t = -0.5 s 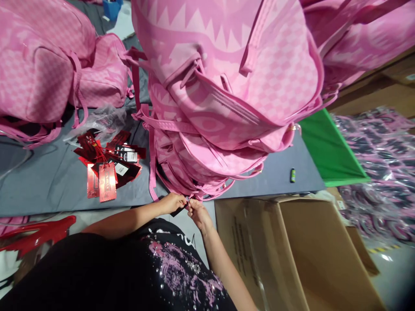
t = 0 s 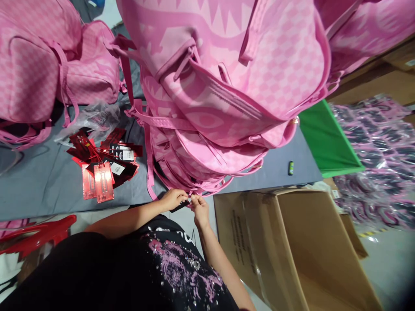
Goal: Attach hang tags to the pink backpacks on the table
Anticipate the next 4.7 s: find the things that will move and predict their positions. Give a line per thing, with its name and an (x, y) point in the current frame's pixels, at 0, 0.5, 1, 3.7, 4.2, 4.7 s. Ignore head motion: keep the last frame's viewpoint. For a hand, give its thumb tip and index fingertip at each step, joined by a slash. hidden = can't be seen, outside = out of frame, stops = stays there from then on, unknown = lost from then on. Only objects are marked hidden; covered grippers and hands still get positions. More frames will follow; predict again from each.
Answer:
left hand: (187, 198)/(188, 200) (185, 199)/(186, 201) (185, 201)/(183, 201) (188, 199)/(186, 201) (149, 180)/(150, 176) unknown
right hand: (191, 195)/(191, 199) (189, 195)/(188, 198) (187, 195)/(187, 199) (186, 197)/(187, 197) (185, 196)/(187, 201) (113, 153)/(108, 151)

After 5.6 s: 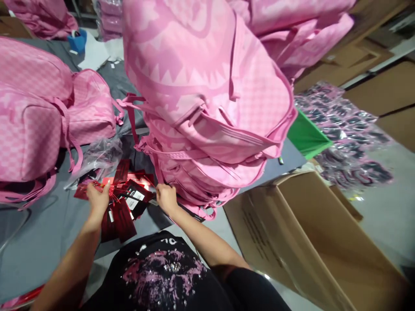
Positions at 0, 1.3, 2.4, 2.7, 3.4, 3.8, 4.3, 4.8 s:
black hang tag with barcode: hidden (193, 223) (205, 233) (194, 222) (190, 230) (188, 230) (194, 224) (197, 223)
left hand: (109, 183)/(100, 181) (198, 203)/(200, 202) (205, 217)/(205, 203) (197, 207)/(196, 205) (201, 206)/(200, 205) (203, 209)/(206, 209) stops
right hand: (158, 192)/(156, 192) (216, 206)/(211, 205) (227, 209)/(224, 208) (217, 209)/(214, 207) (212, 216)/(205, 205) (207, 212)/(207, 209) (208, 208)/(207, 210) (208, 210)/(205, 213)

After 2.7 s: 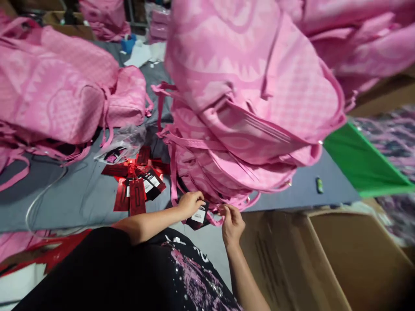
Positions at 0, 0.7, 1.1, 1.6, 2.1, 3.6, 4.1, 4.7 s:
black hang tag with barcode: (198, 216) (192, 224) (190, 223) (197, 218) (201, 218) (204, 215) (203, 216) (200, 225)
left hand: (204, 203)/(204, 201) (209, 202)/(208, 202) (210, 206)/(213, 207) (212, 206)/(212, 207) (211, 208)/(211, 208) (212, 207)/(213, 208) (214, 209)/(214, 208) (218, 212)/(217, 209)
right hand: (226, 209)/(223, 207) (219, 215)/(214, 204) (214, 210)/(215, 208) (216, 205)/(214, 207) (216, 207)/(211, 210) (219, 207)/(217, 208) (222, 209)/(220, 210) (221, 208)/(220, 210)

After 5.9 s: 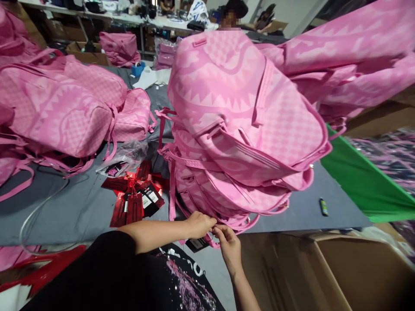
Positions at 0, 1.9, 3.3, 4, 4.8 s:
bundle of red and black hang tags: (135, 195) (150, 200) (155, 198) (163, 204) (163, 204)
black hang tag with barcode: (196, 243) (191, 224) hidden hidden hidden
black hang tag with barcode: hidden hidden (187, 223) (206, 231) (218, 225)
left hand: (212, 229)/(212, 228) (152, 183)/(151, 185) (170, 188)/(164, 176) (206, 205)/(208, 206) (220, 219)/(224, 211)

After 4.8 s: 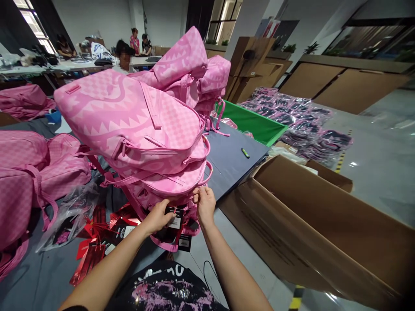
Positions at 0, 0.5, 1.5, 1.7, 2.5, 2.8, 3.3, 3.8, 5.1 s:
black hang tag with barcode: (174, 219) (176, 215) (178, 216) (179, 214) (181, 216) (178, 215) (174, 213) (176, 215) (171, 233)
left hand: (175, 213)/(176, 204) (175, 209)/(183, 205) (180, 204)/(183, 202) (181, 203)/(184, 202) (179, 203)/(180, 202) (178, 202)/(181, 203) (173, 202)/(175, 203) (177, 203)/(177, 203) (183, 205)/(185, 205)
right hand: (202, 187)/(200, 190) (192, 195)/(190, 192) (187, 201)/(185, 206) (188, 200)/(187, 205) (185, 202)/(183, 206) (188, 203)/(186, 203) (183, 204)/(185, 203) (184, 202)/(184, 202) (186, 200)/(186, 201)

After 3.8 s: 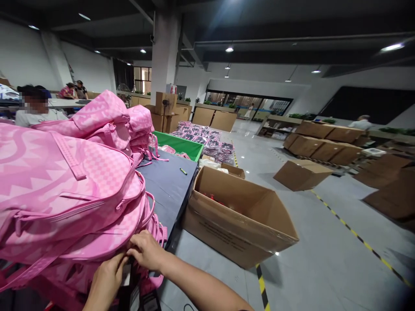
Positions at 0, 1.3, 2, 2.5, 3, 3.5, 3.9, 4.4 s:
black hang tag with barcode: (126, 275) (122, 310) (133, 281) (139, 265) stops
left hand: (121, 259)/(123, 259) (126, 260)/(130, 256) (127, 262)/(130, 255) outside outside outside outside (85, 266)/(93, 259)
right hand: (127, 255)/(127, 253) (126, 252)/(129, 252) (125, 256)/(133, 249) outside outside outside outside (115, 228)/(113, 214)

